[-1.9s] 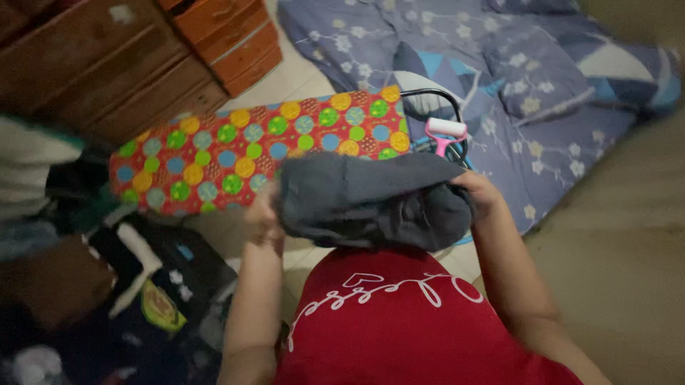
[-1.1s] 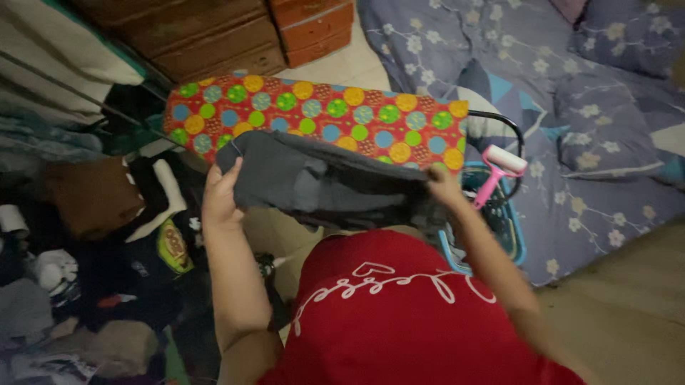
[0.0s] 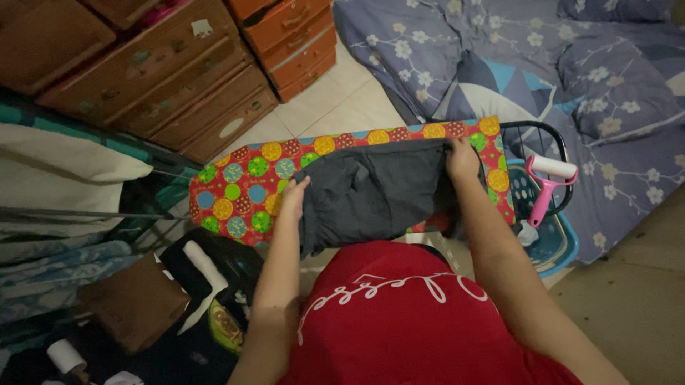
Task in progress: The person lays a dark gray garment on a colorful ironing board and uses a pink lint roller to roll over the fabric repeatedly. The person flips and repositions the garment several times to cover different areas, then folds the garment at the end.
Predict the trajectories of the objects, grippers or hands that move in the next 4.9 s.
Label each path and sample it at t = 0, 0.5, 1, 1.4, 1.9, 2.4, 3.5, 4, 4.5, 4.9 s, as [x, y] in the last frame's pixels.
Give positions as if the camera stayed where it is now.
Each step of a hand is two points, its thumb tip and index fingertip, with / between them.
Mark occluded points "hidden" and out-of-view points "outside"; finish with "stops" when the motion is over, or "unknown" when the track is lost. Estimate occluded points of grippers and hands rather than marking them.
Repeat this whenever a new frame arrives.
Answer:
dark gray pants: [377, 190] [388, 189] [419, 200] [409, 193] [401, 180] [413, 174] [411, 175] [396, 174] [401, 166] [402, 168]
pink lint roller: [548, 184] [548, 184] [548, 184] [548, 184] [548, 184] [548, 184] [455, 183] [425, 104] [398, 193] [351, 180]
left hand: [309, 175]/[310, 173] [292, 180]/[290, 180] [282, 193]/[283, 184] [284, 171]/[282, 170] [342, 170]/[328, 153] [362, 184]/[353, 164] [417, 208]/[420, 199] [417, 213]/[424, 205] [337, 193]/[322, 186] [309, 183]/[299, 185]
right hand: [448, 150]/[450, 143] [467, 137]/[472, 135] [548, 146]/[547, 142] [499, 152]/[499, 148] [442, 161]/[444, 142] [473, 171]/[475, 150] [452, 193]/[455, 195] [422, 115]/[416, 124] [405, 200]/[411, 199] [367, 189]/[366, 185]

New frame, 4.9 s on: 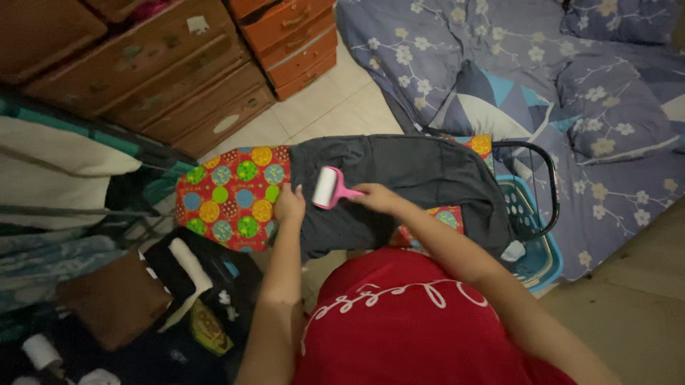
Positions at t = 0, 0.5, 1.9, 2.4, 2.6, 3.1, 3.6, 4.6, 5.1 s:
dark gray pants: [391, 179] [371, 180] [359, 198] [375, 190] [361, 187] [363, 187] [369, 186] [354, 205] [351, 201]
pink lint roller: [335, 189] [363, 200] [367, 166] [488, 163] [440, 180] [489, 203] [503, 205] [471, 164] [474, 153]
left hand: [298, 187]/[287, 189] [281, 192]/[268, 189] [293, 192]/[285, 173] [329, 195]/[324, 177] [382, 213]/[384, 199] [353, 205]/[358, 201] [428, 171]/[432, 157] [334, 191]/[328, 189] [321, 205]/[318, 202]
right hand: [353, 198]/[353, 193] [389, 201]/[388, 198] [386, 164]/[395, 160] [487, 163]/[503, 166] [448, 180]/[456, 174] [488, 201]/[497, 201] [486, 226]/[495, 218] [477, 185]/[474, 174] [486, 179]/[483, 170]

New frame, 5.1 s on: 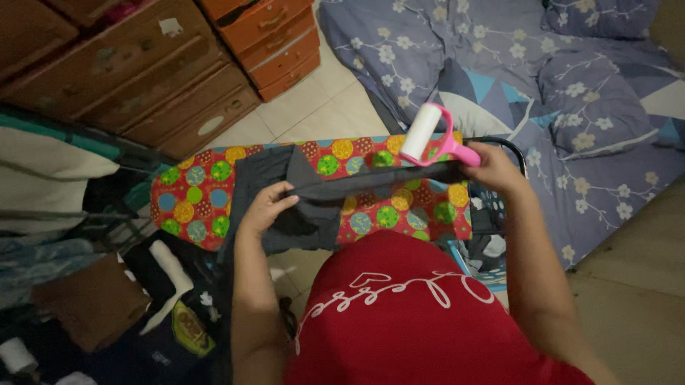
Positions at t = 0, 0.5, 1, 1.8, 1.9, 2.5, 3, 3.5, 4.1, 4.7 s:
pink lint roller: [438, 140] [388, 149] [408, 175] [369, 173] [384, 170] [470, 158] [448, 177] [406, 156] [476, 156] [457, 159]
left hand: [297, 198]/[293, 196] [318, 172]/[315, 154] [348, 200]/[334, 173] [349, 220]/[331, 172] [349, 222]/[330, 172] [351, 215]/[334, 169] [381, 209]/[366, 164] stops
right hand: [460, 170]/[457, 161] [409, 167]/[414, 157] [421, 176]/[439, 172] [385, 170]/[400, 166] [398, 167]/[409, 160] [481, 165]/[501, 165] [462, 177]/[474, 178] [422, 158]/[439, 158] [483, 158]/[503, 163] [473, 161]/[490, 162]

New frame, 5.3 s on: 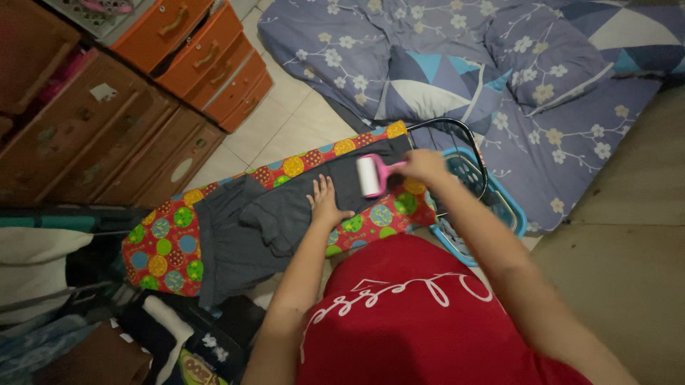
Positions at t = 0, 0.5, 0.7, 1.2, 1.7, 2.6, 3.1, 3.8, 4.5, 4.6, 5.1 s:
dark gray pants: [298, 204] [297, 205] [297, 206] [295, 209] [296, 204] [281, 214] [255, 201] [233, 223] [297, 196] [297, 197] [293, 201]
pink lint roller: [378, 173] [392, 152] [354, 160] [426, 136] [424, 157] [279, 253] [247, 140] [268, 206] [338, 119] [347, 125] [379, 186]
right hand: [390, 172]/[407, 164] [408, 153]/[425, 150] [366, 156]/[384, 149] [435, 139]/[457, 140] [438, 156]/[456, 154] [302, 254]/[299, 242] [278, 147]/[276, 143] [279, 228]/[283, 225] [358, 151]/[362, 141] [362, 159]/[367, 147] [397, 209]/[400, 201]

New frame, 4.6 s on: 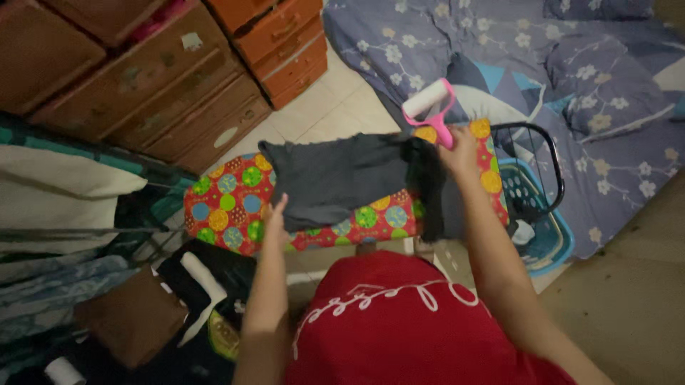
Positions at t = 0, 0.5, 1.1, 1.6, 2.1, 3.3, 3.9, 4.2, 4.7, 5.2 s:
dark gray pants: [369, 173] [362, 177] [387, 173] [391, 158] [383, 121] [357, 186] [364, 186] [360, 187] stops
pink lint roller: [432, 110] [449, 177] [445, 162] [439, 138] [521, 67] [364, 190] [440, 195] [416, 181] [332, 175] [371, 159]
left hand: [286, 198]/[285, 194] [295, 206]/[282, 196] [303, 217]/[302, 199] [284, 156]/[287, 155] [271, 108]/[269, 103] [299, 220]/[287, 221] [291, 227]/[283, 226] [293, 223]/[282, 221] [288, 210]/[281, 212] [288, 211]/[281, 212]
right hand: [441, 146]/[448, 135] [463, 203]/[468, 195] [457, 187]/[459, 179] [454, 160]/[454, 151] [498, 104]/[508, 97] [385, 203]/[390, 195] [457, 197]/[467, 192] [435, 182]/[448, 175] [351, 174]/[359, 170] [386, 156]/[402, 149]

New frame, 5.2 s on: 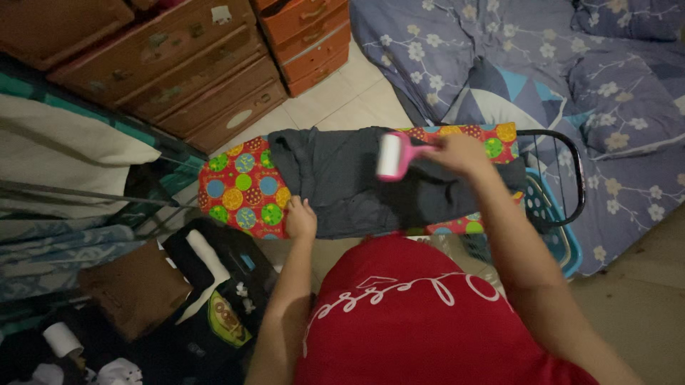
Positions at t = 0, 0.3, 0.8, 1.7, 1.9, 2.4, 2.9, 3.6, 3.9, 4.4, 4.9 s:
pink lint roller: [400, 156] [325, 161] [433, 159] [469, 175] [506, 170] [401, 172] [473, 179] [425, 177] [491, 183] [432, 163] [543, 176]
left hand: [306, 199]/[299, 199] [304, 200]/[296, 199] [304, 201]/[297, 201] [307, 202]/[297, 196] [326, 203]/[323, 188] [395, 232]/[393, 225] [389, 240]/[390, 230] [391, 237]/[392, 226] [399, 235]/[391, 216] [427, 225]/[421, 203] [454, 172]/[457, 159]
right hand: [418, 155]/[434, 150] [345, 160]/[355, 154] [446, 156]/[461, 155] [484, 176]/[501, 177] [520, 170]/[538, 171] [419, 177]/[430, 174] [487, 177]/[502, 174] [442, 181]/[454, 177] [508, 183]/[525, 187] [448, 171]/[459, 171] [540, 208]/[556, 198]

